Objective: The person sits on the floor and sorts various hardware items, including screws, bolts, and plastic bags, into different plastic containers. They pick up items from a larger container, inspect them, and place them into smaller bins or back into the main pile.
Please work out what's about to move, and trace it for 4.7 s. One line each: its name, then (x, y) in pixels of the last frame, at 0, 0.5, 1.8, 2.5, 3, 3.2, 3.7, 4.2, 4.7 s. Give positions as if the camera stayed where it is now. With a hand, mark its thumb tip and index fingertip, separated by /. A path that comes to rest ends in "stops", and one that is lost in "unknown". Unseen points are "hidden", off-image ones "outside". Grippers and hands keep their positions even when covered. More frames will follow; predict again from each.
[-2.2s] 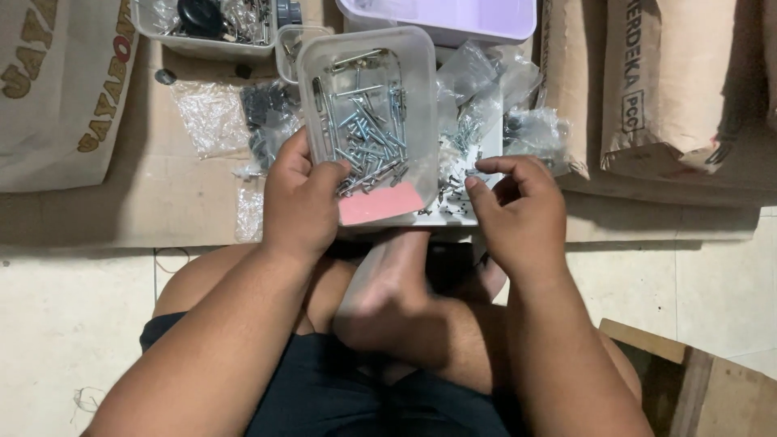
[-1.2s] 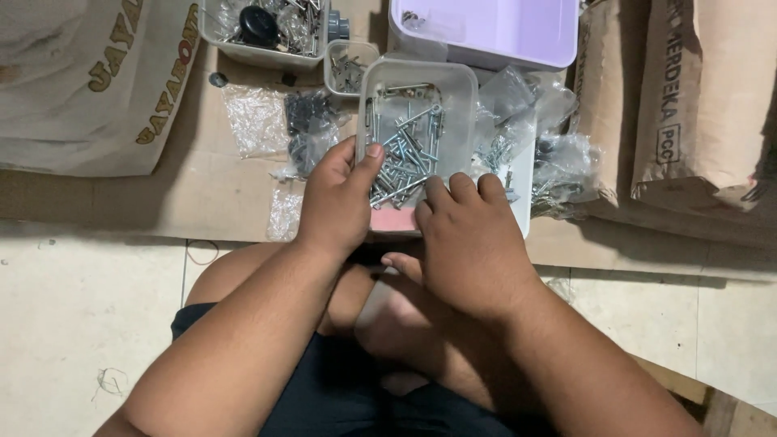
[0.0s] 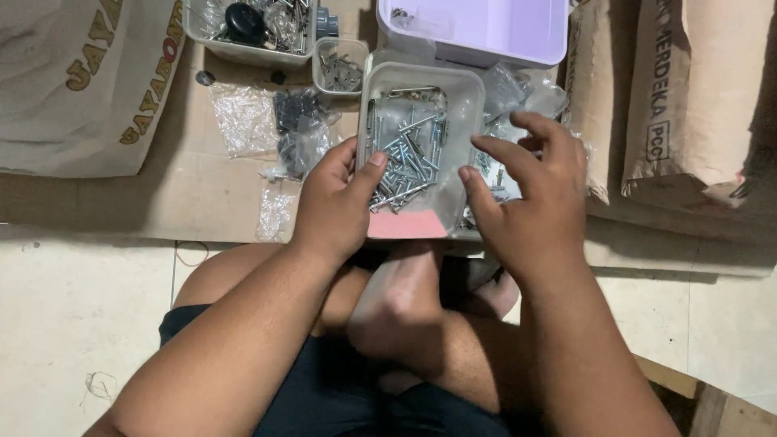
clear screw tub with pink label: (420, 151) (435, 160) (440, 165) (435, 157) (441, 164) (442, 164) (435, 164) (449, 174) (447, 182)
left hand: (378, 163)/(382, 151) (392, 183)/(383, 148) (392, 197)/(381, 143) (384, 153)/(383, 149) (389, 165)/(382, 155) (390, 165)/(380, 153) (385, 162)/(377, 153) (393, 176)/(387, 157) (397, 178)/(396, 152)
right hand: (468, 174)/(477, 145) (454, 162)/(463, 129) (435, 172)/(445, 171) (495, 187)/(499, 161) (439, 212)/(450, 201) (442, 214)/(452, 201) (480, 208)/(492, 194) (456, 185)/(466, 159) (406, 155)/(408, 137)

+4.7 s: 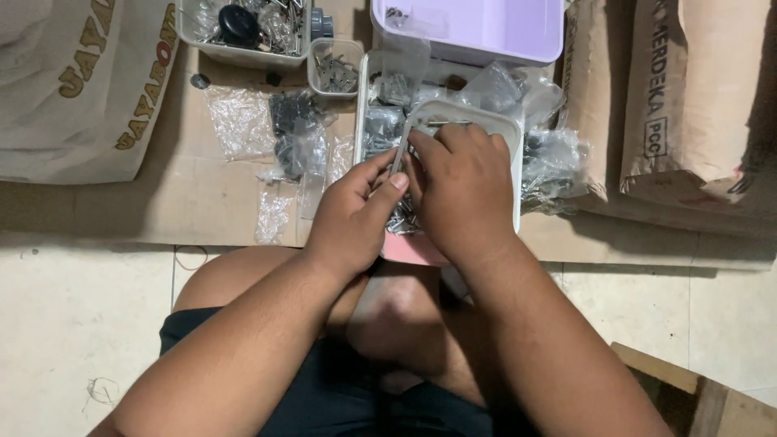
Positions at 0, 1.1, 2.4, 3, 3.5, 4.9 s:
clear screw tub with pink label: (452, 182) (414, 147) (248, 136) (229, 149) stops
left hand: (401, 179)/(398, 152) (365, 153)/(361, 124) (236, 136)/(198, 133) (327, 126)/(323, 101) (317, 117)/(301, 95) (325, 116)/(320, 97)
right hand: (409, 155)/(411, 137) (494, 198)/(499, 185) (363, 200)/(363, 183) (350, 114)/(349, 93) (338, 51)/(368, 43) (394, 30)/(400, 21)

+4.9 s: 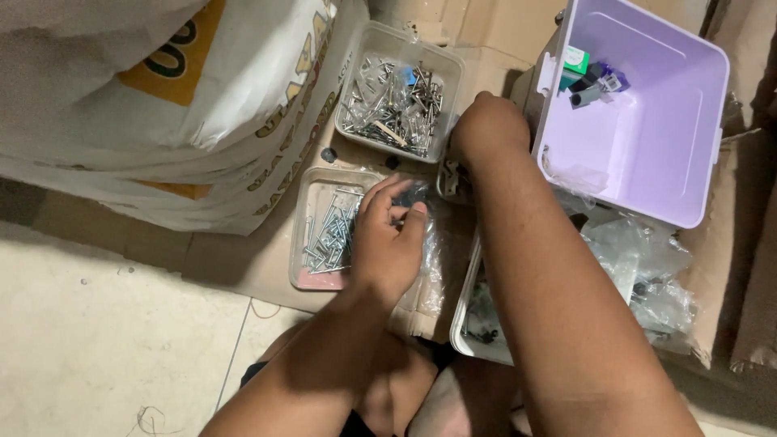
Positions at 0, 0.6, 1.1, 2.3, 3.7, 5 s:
large clear tub of mixed nails: (399, 95) (399, 95) (398, 95) (410, 77) (457, 87) (503, 308)
left hand: (416, 208)/(410, 186) (420, 207)/(413, 189) (414, 210)/(410, 192) (438, 218)/(428, 188) (392, 204)/(386, 181) (427, 334)/(405, 259)
right hand: (477, 128)/(482, 119) (446, 118)/(467, 109) (444, 131)/(457, 123) (459, 119)/(462, 112) (515, 103)/(518, 92) (514, 308)/(513, 270)

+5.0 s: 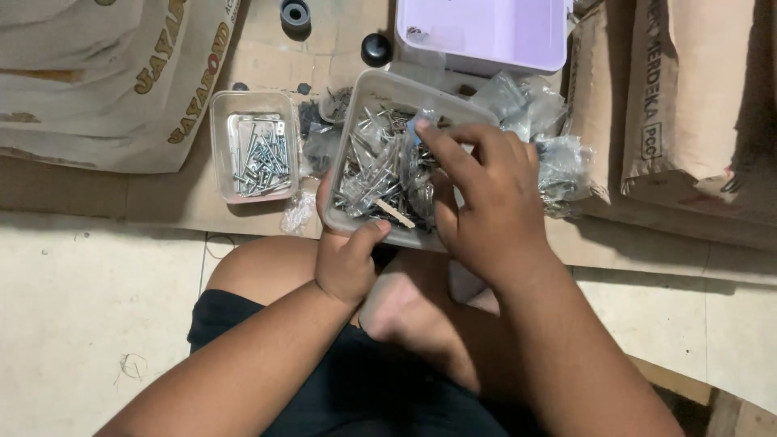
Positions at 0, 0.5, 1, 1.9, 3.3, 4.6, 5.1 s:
large clear tub of mixed nails: (413, 160) (418, 161) (417, 160) (420, 158) (420, 153) (429, 154) (422, 155)
small crumpled clear plastic bag: (421, 152) (461, 139) (442, 71) hidden hidden hidden hidden
clear plastic bag of nails: (369, 176) (369, 176) (369, 176) (393, 150) (392, 117) stops
flat wooden stick: (395, 212) (395, 212) (395, 212) (395, 212) hidden hidden (436, 155)
right hand: (445, 179)/(421, 125) (505, 139)/(492, 107) (438, 101)/(464, 85) (442, 168)/(442, 153) (416, 183)/(418, 156) (404, 199)/(404, 191) (426, 204)/(419, 181)

